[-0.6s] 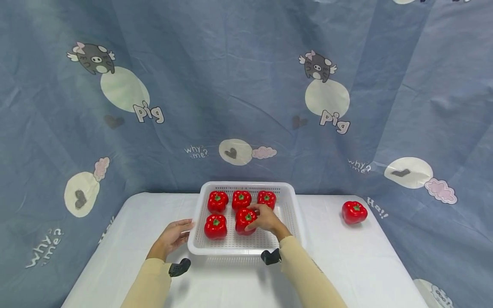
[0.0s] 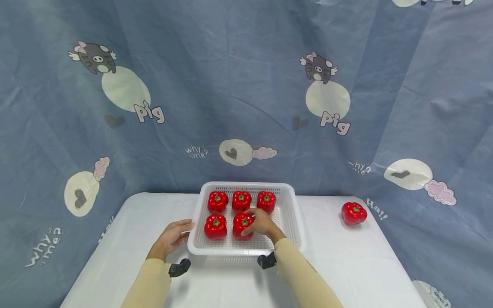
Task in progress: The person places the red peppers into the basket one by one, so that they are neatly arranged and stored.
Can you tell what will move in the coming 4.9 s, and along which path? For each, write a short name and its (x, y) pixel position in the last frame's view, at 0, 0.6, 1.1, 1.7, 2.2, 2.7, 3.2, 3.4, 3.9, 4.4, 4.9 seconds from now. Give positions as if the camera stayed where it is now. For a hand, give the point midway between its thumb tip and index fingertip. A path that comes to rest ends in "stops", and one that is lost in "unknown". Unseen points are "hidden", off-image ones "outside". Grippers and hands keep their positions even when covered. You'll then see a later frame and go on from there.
right hand: (236, 221) (235, 223) (239, 219) (257, 213) (275, 208) (308, 200) (330, 201) (338, 201) (350, 204) (350, 208) (350, 211)

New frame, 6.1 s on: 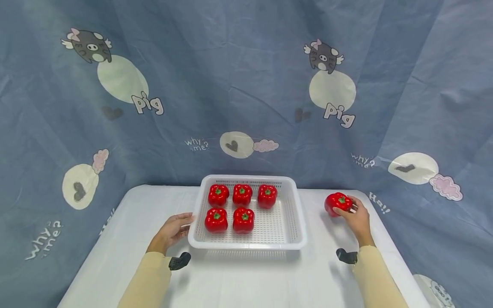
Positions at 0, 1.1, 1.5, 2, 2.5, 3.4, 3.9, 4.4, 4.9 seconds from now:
red bell pepper: (338, 204) (313, 200) (303, 201) (290, 203) (280, 209) (270, 214) (270, 218) stops
right hand: (334, 201) (311, 196) (300, 197) (286, 199) (275, 205) (264, 210) (263, 214) stops

